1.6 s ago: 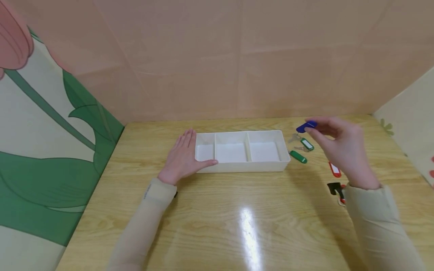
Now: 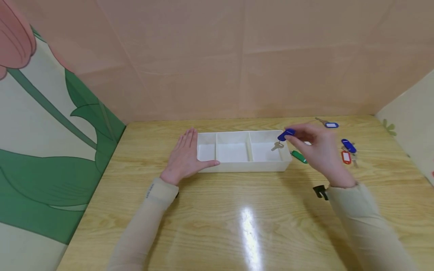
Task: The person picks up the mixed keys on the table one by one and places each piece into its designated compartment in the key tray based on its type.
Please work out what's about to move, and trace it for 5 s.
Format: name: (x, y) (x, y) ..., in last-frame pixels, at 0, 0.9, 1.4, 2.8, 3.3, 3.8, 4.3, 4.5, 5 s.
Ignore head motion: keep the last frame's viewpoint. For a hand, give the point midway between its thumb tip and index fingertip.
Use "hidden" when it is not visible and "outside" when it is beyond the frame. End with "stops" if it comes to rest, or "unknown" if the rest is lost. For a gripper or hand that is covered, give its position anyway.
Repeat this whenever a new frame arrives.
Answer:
key with blue tag: (283, 138) (271, 153) stops
right hand: (295, 134) (285, 133) (294, 133) (319, 129) (330, 129) (339, 131) (346, 133) stops

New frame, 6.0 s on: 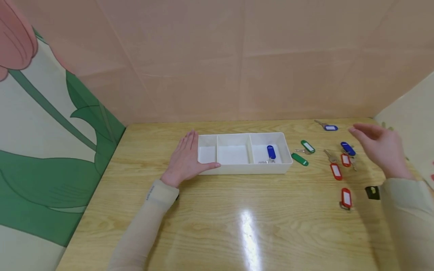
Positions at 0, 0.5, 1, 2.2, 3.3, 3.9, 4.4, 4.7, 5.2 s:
right hand: (360, 129) (358, 133) (360, 136) (360, 144) (361, 146) (361, 144) (362, 144) (362, 143) (364, 141)

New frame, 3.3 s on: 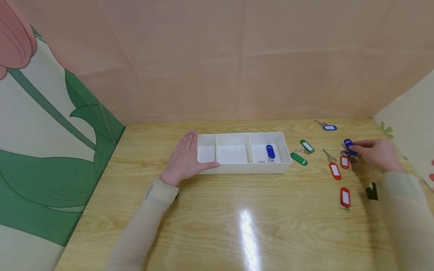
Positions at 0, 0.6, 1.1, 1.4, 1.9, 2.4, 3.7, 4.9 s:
key with blue tag: (351, 149) (351, 149) (351, 148) (352, 148) (354, 146) (353, 143) (339, 131) (320, 131)
right hand: (360, 145) (360, 144) (361, 143) (361, 142) (363, 140) (363, 138) (351, 126) (332, 126)

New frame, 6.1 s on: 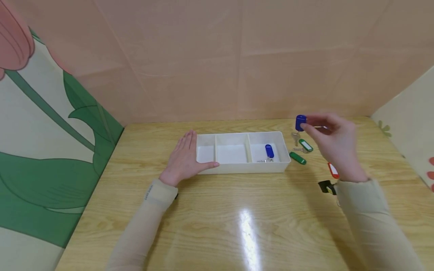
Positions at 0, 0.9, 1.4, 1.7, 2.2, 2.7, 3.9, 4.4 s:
key with blue tag: (300, 127) (275, 136) (268, 141) (261, 142) (260, 149) stops
right hand: (313, 121) (287, 131) (279, 135) (272, 137) (272, 136) (279, 132) (291, 132) (297, 133)

